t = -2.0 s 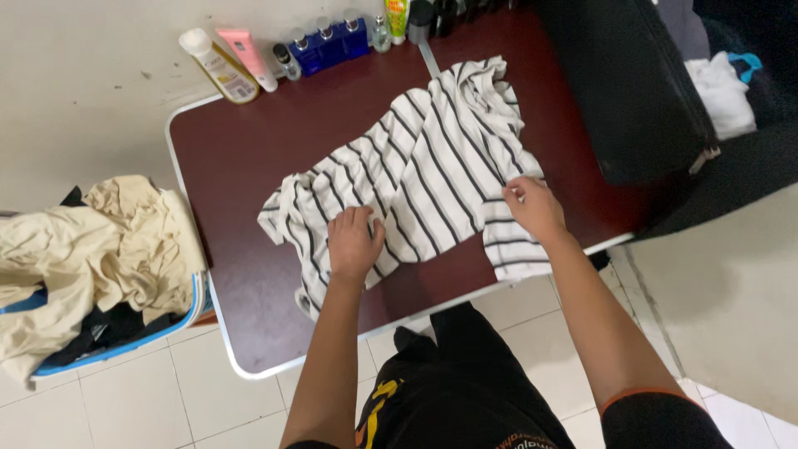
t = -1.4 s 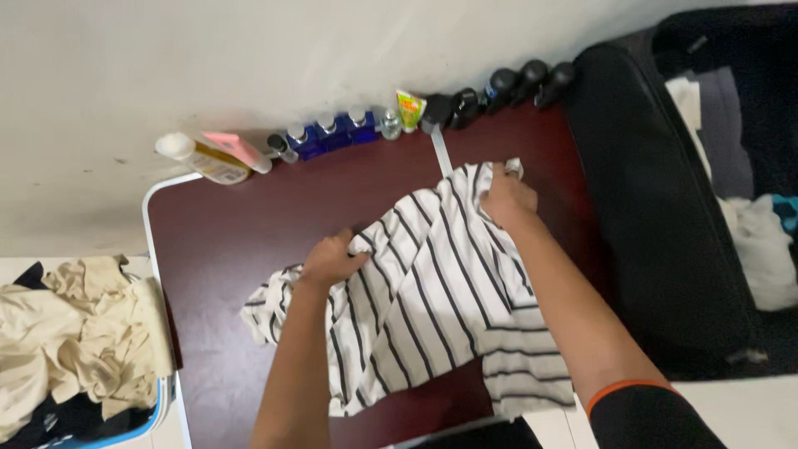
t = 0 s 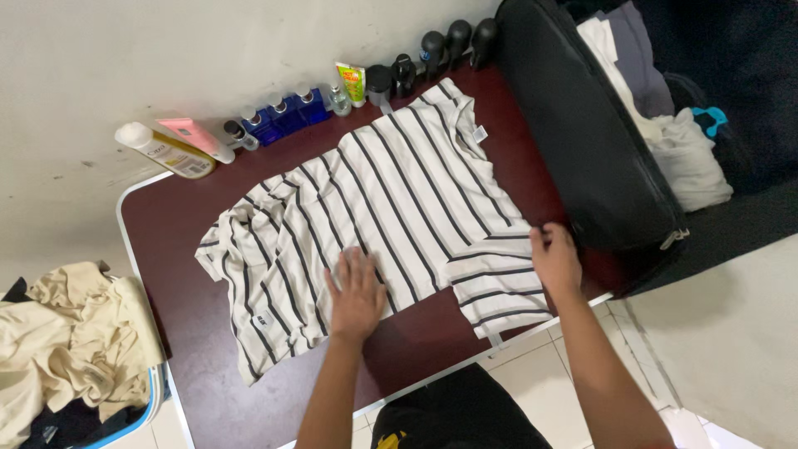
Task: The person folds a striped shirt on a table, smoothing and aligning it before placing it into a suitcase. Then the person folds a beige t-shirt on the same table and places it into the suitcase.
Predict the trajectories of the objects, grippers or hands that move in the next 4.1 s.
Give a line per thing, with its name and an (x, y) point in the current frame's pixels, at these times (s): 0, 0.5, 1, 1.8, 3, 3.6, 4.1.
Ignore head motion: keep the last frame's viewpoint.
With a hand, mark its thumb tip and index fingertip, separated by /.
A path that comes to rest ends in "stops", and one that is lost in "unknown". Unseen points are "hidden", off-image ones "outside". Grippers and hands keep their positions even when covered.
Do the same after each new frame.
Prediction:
white shirt with black stripes: (380, 222) (371, 230) (371, 231) (362, 247) (381, 266) (360, 245) (373, 258)
left hand: (387, 284)/(373, 249) (410, 311)/(404, 281) (351, 334)/(339, 315) (241, 382)/(225, 378) (261, 265)/(248, 246) (224, 246)/(199, 220) (305, 290)/(270, 270)
right hand: (534, 231)/(547, 228) (545, 273)/(553, 265) (473, 290)/(501, 265) (450, 304)/(462, 271) (409, 157)/(390, 137) (408, 161)/(417, 126) (425, 215)/(446, 183)

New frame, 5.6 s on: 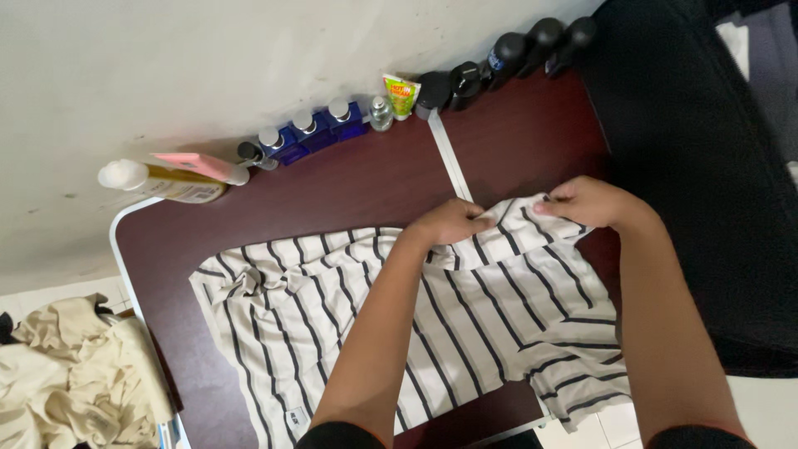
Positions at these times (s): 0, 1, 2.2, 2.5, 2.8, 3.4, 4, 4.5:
white shirt with black stripes: (430, 318) (426, 301) (421, 319) (417, 311) (422, 315) (423, 310) stops
left hand: (494, 220)/(486, 225) (414, 229)/(403, 230) (395, 243)/(388, 217) (384, 226)/(380, 208) (432, 178)/(410, 157) (439, 150)/(427, 123) (444, 140)/(442, 104) (472, 263)/(494, 247)
right hand: (535, 202)/(553, 216) (560, 213)/(581, 187) (520, 201)/(531, 175) (495, 186)/(509, 154) (507, 133)/(520, 117) (499, 147)/(494, 122) (524, 95)/(521, 92) (579, 233)/(567, 222)

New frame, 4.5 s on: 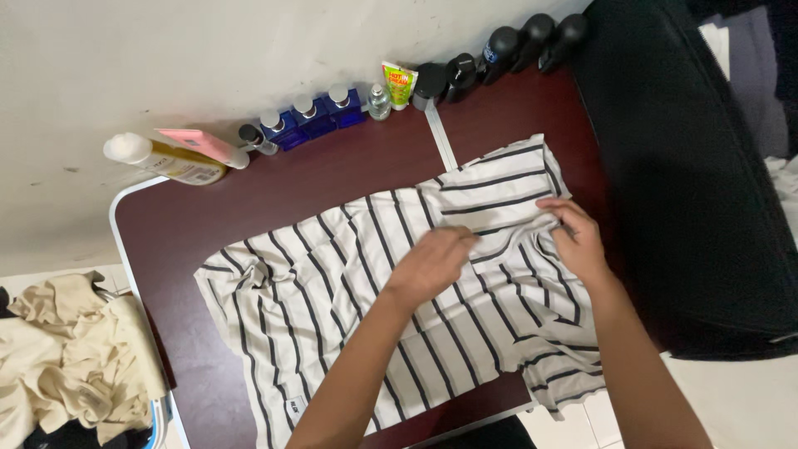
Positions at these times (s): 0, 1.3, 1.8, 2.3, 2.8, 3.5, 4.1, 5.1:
white shirt with black stripes: (405, 299) (419, 293) (412, 287) (401, 284) (393, 290) (396, 288) (403, 278) (401, 287)
left hand: (453, 255)/(474, 239) (240, 240)/(227, 218) (223, 261)/(220, 259) (214, 268)/(213, 270) (203, 239)/(207, 231) (247, 292)/(226, 296) (249, 318)/(244, 317) (243, 352)/(234, 339)
right hand: (555, 228)/(543, 217) (472, 226)/(500, 187) (440, 216)/(457, 180) (371, 195)/(375, 182) (304, 207)/(305, 201) (334, 254)/(335, 236) (402, 295)/(413, 260) (404, 296)/(414, 262)

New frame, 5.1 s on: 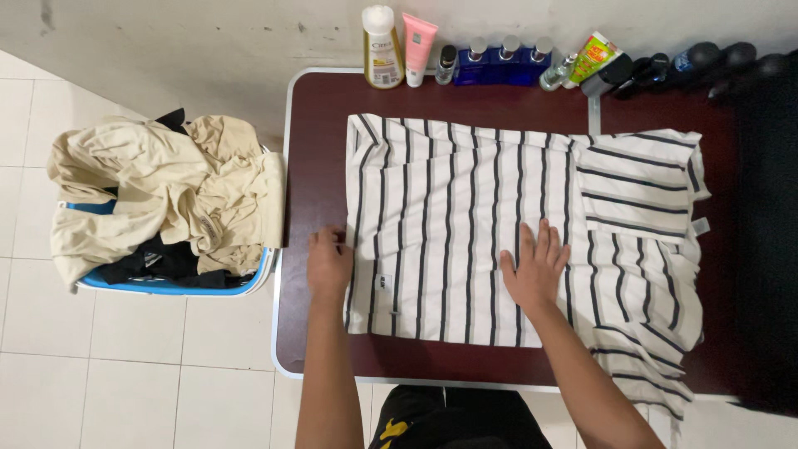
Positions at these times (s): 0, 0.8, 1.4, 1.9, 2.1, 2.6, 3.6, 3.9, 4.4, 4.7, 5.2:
left hand: (343, 245)/(338, 231) (357, 145)/(350, 139) (358, 147)/(350, 140) (357, 104)/(351, 109) (355, 107)/(348, 107) (361, 231)/(336, 225) (347, 298)/(333, 281) (347, 306)/(334, 289) (429, 331)/(435, 304) (421, 331)/(428, 315) (394, 320)/(402, 309)
right hand: (505, 252)/(527, 224) (505, 133)/(509, 128) (511, 129)/(510, 116) (503, 124)/(508, 120) (503, 124)/(508, 119) (510, 223)/(527, 203) (562, 334)/(560, 325) (561, 337)/(564, 332) (591, 383)/(624, 357) (609, 366)/(617, 360) (603, 380)/(607, 367)

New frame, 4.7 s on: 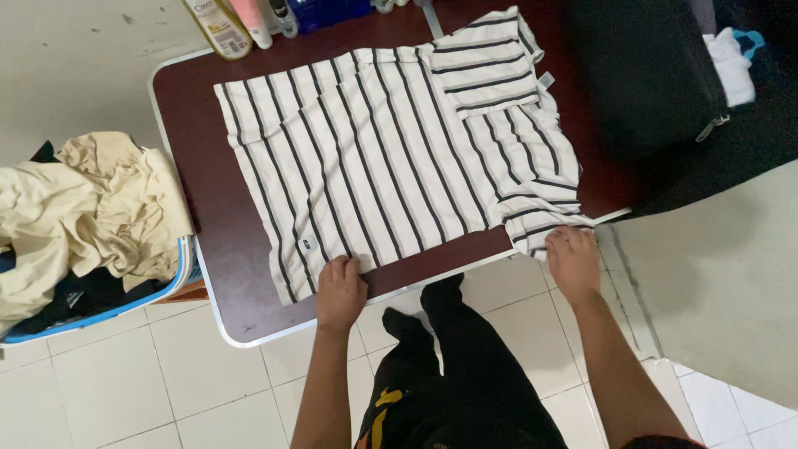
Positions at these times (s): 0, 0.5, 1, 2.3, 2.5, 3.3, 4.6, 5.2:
white shirt with black stripes: (401, 156) (406, 162) (415, 144) (407, 134) (398, 135) (400, 141) (408, 127) (410, 127)
left hand: (359, 279)/(357, 261) (329, 278)/(332, 264) (321, 265)/(319, 251) (377, 208)/(357, 180) (375, 188)/(359, 172) (464, 116)/(463, 113) (349, 88)/(349, 71) (297, 103)/(297, 96)
right hand: (547, 247)/(550, 238) (542, 259)/(540, 246) (585, 167)/(588, 161) (542, 149)/(557, 125) (541, 117)/(552, 104) (503, 72)/(511, 52) (511, 6)/outside (532, 4)/outside

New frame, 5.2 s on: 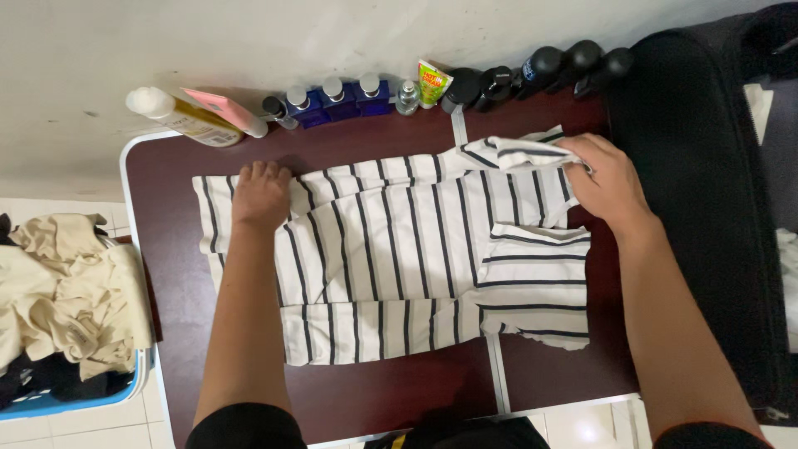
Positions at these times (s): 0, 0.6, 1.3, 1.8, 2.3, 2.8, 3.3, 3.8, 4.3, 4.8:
white shirt with black stripes: (399, 256) (398, 268) (399, 269) (396, 272) (396, 262) (392, 252) (393, 256) (386, 262) (371, 266) (368, 269)
left hand: (283, 185)/(284, 174) (247, 251)/(248, 238) (319, 214)/(309, 201) (326, 225)/(302, 207) (418, 269)/(396, 228) (457, 295)/(437, 253) (510, 269)/(502, 228) (529, 229)/(495, 209) (462, 234)/(450, 210) (468, 281)/(423, 258)
right hand: (570, 161)/(559, 144) (573, 261)/(550, 245) (517, 182)/(518, 152) (533, 175)/(536, 167) (527, 245)/(549, 220) (569, 259)/(600, 251) (553, 229)/(558, 223) (488, 272)/(498, 249) (508, 239)/(509, 221) (466, 212)/(427, 201)

